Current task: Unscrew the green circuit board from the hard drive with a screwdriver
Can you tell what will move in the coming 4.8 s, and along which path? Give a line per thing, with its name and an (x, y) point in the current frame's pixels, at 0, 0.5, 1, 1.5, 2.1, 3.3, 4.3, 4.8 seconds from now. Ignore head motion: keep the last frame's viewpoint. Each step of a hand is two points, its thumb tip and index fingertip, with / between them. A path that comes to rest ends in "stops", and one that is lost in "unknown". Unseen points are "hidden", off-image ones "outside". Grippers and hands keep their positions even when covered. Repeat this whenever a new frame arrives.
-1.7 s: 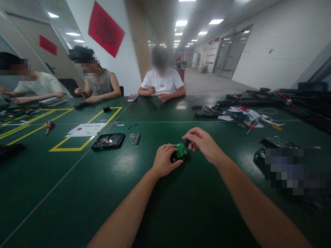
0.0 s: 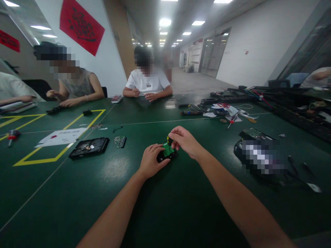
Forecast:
left hand: (168, 160)/(166, 149) (168, 160)/(166, 149) (161, 150)/(163, 146) (161, 152)/(162, 146) (161, 150)/(162, 143) (164, 150)/(163, 143) (162, 151)/(163, 144) (161, 151)/(162, 146)

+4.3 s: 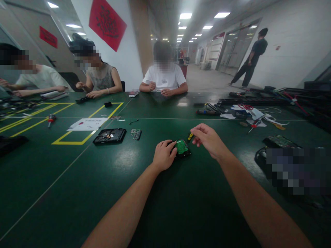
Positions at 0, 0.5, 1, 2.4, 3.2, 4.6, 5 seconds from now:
right hand: (190, 129)/(192, 132) (190, 129)/(188, 131) (189, 131)/(185, 131) (191, 131)/(190, 131) (190, 132)/(184, 133) (188, 130)/(187, 132) (189, 130)/(186, 128)

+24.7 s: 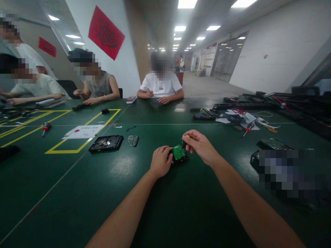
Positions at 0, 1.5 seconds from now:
yellow and black screwdriver: (184, 143) (219, 152)
right hand: (183, 137)/(183, 137) (212, 137)/(212, 141)

